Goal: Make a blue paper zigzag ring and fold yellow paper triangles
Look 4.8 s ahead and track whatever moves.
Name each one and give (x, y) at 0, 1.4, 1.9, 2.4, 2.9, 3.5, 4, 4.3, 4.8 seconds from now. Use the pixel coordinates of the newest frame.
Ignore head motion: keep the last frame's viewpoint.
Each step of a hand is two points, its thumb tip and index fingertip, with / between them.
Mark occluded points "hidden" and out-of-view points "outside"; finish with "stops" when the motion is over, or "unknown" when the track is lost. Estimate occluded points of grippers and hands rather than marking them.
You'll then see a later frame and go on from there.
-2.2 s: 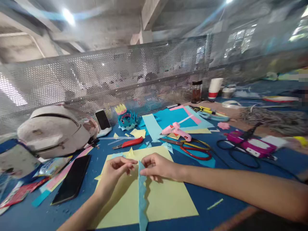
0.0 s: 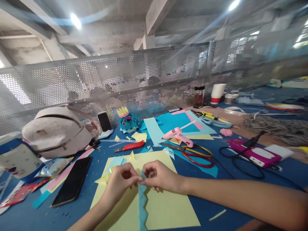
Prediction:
light blue zigzag paper strip: (142, 202) (144, 213) (141, 192) (141, 163) (142, 171) (138, 164) (128, 156) (129, 156) (130, 158)
left hand: (146, 178)/(136, 182) outside (143, 168)/(150, 172) (142, 168)/(135, 170) (144, 175)/(141, 181) (139, 172)/(137, 173) (123, 155)/(122, 144) (124, 152)/(122, 141) (139, 166)/(139, 159)
right hand: (139, 185)/(147, 181) (140, 185)/(147, 181) (146, 163)/(147, 164) (149, 153)/(145, 163) (141, 169)/(148, 170) (143, 160)/(150, 163) (143, 162)/(147, 163) (141, 170)/(145, 168) (141, 173)/(145, 176)

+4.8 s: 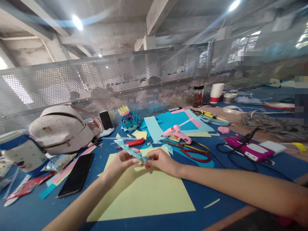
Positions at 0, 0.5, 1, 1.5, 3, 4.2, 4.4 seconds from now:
light blue zigzag paper strip: (131, 151) (131, 153) (131, 151) (130, 150) (119, 156) stops
left hand: (139, 158)/(139, 153) (145, 163)/(140, 164) (142, 158)/(137, 162) (142, 158)/(139, 161) (133, 157)/(131, 161) (137, 159)/(134, 164) (137, 160)/(132, 164)
right hand: (142, 164)/(145, 168) (142, 164)/(142, 173) (141, 169)/(142, 174) (142, 167)/(143, 175) (140, 153)/(145, 157) (139, 159)/(145, 162) (139, 162)/(142, 164)

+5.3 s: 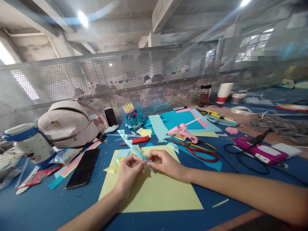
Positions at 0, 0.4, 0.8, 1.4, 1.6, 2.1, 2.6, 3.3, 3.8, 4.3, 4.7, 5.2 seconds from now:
light blue zigzag paper strip: (133, 148) (131, 148) (122, 156) (127, 162) (126, 158) (124, 156) (124, 154) (122, 152) (122, 154) (122, 158) stops
pink hot glue gun: (183, 130) (183, 130) (183, 130) (183, 130) (183, 130) (183, 130) (183, 130) (179, 129) (164, 139) (167, 141) stops
left hand: (149, 159)/(142, 165) (144, 156)/(142, 161) (141, 155)/(138, 158) (146, 159)/(144, 163) (144, 157)/(144, 160) (141, 155)/(143, 160) (139, 153)/(139, 159) (139, 151)/(139, 157) (137, 153)/(138, 157) (137, 158)/(138, 158) (137, 158)/(138, 158) (136, 156)/(137, 158)
right hand: (144, 163)/(149, 164) (147, 159)/(148, 158) (150, 153)/(147, 151) (152, 157)/(152, 156) (151, 156)/(150, 156) (147, 155)/(149, 155) (173, 145)/(180, 153) (176, 133)/(183, 137) (165, 145)/(164, 150) (167, 144)/(170, 153) stops

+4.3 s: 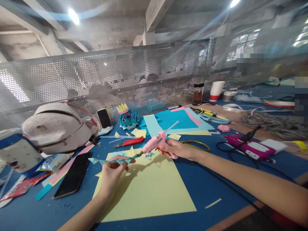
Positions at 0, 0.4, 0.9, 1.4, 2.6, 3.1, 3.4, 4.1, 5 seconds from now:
pink hot glue gun: (159, 142) (159, 142) (160, 142) (160, 141) (159, 143) (165, 128) (166, 129) (167, 129) (169, 130)
right hand: (159, 145)/(163, 154) (160, 145)/(165, 155) (161, 144)/(165, 153) (160, 145)/(164, 154) (160, 146)/(162, 155) (164, 133)/(167, 135) (165, 134)/(167, 135) (165, 134)/(173, 136) (148, 153)/(150, 153)

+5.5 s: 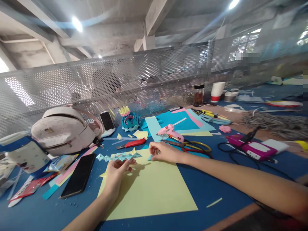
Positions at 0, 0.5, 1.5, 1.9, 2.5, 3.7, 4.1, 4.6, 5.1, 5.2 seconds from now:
light blue zigzag paper strip: (119, 158) (122, 158) (125, 158) (124, 158) (125, 156) (124, 158) stops
small folded blue paper triangle: (150, 158) (145, 155) (144, 163) (144, 163) (146, 165) (145, 168) stops
left hand: (133, 158)/(133, 162) (136, 158)/(136, 166) (137, 160)/(135, 168) (137, 159)/(133, 167) (137, 158)/(133, 165) (140, 160)/(131, 175) stops
right hand: (150, 159)/(151, 154) (145, 155)/(148, 155) (142, 165)/(148, 162) (143, 165)/(148, 162) (143, 164)/(147, 161) (142, 167)/(146, 166) stops

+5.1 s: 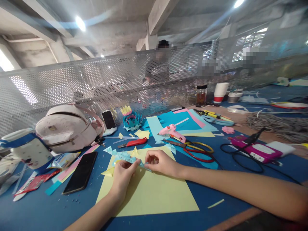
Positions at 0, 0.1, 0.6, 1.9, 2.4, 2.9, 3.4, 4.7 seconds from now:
left hand: (142, 158)/(134, 172) (142, 158)/(135, 173) (143, 159)/(138, 169) (145, 161)/(141, 163) (144, 161)/(141, 163) (146, 161)/(142, 165) (143, 159)/(139, 163) (143, 160)/(138, 167)

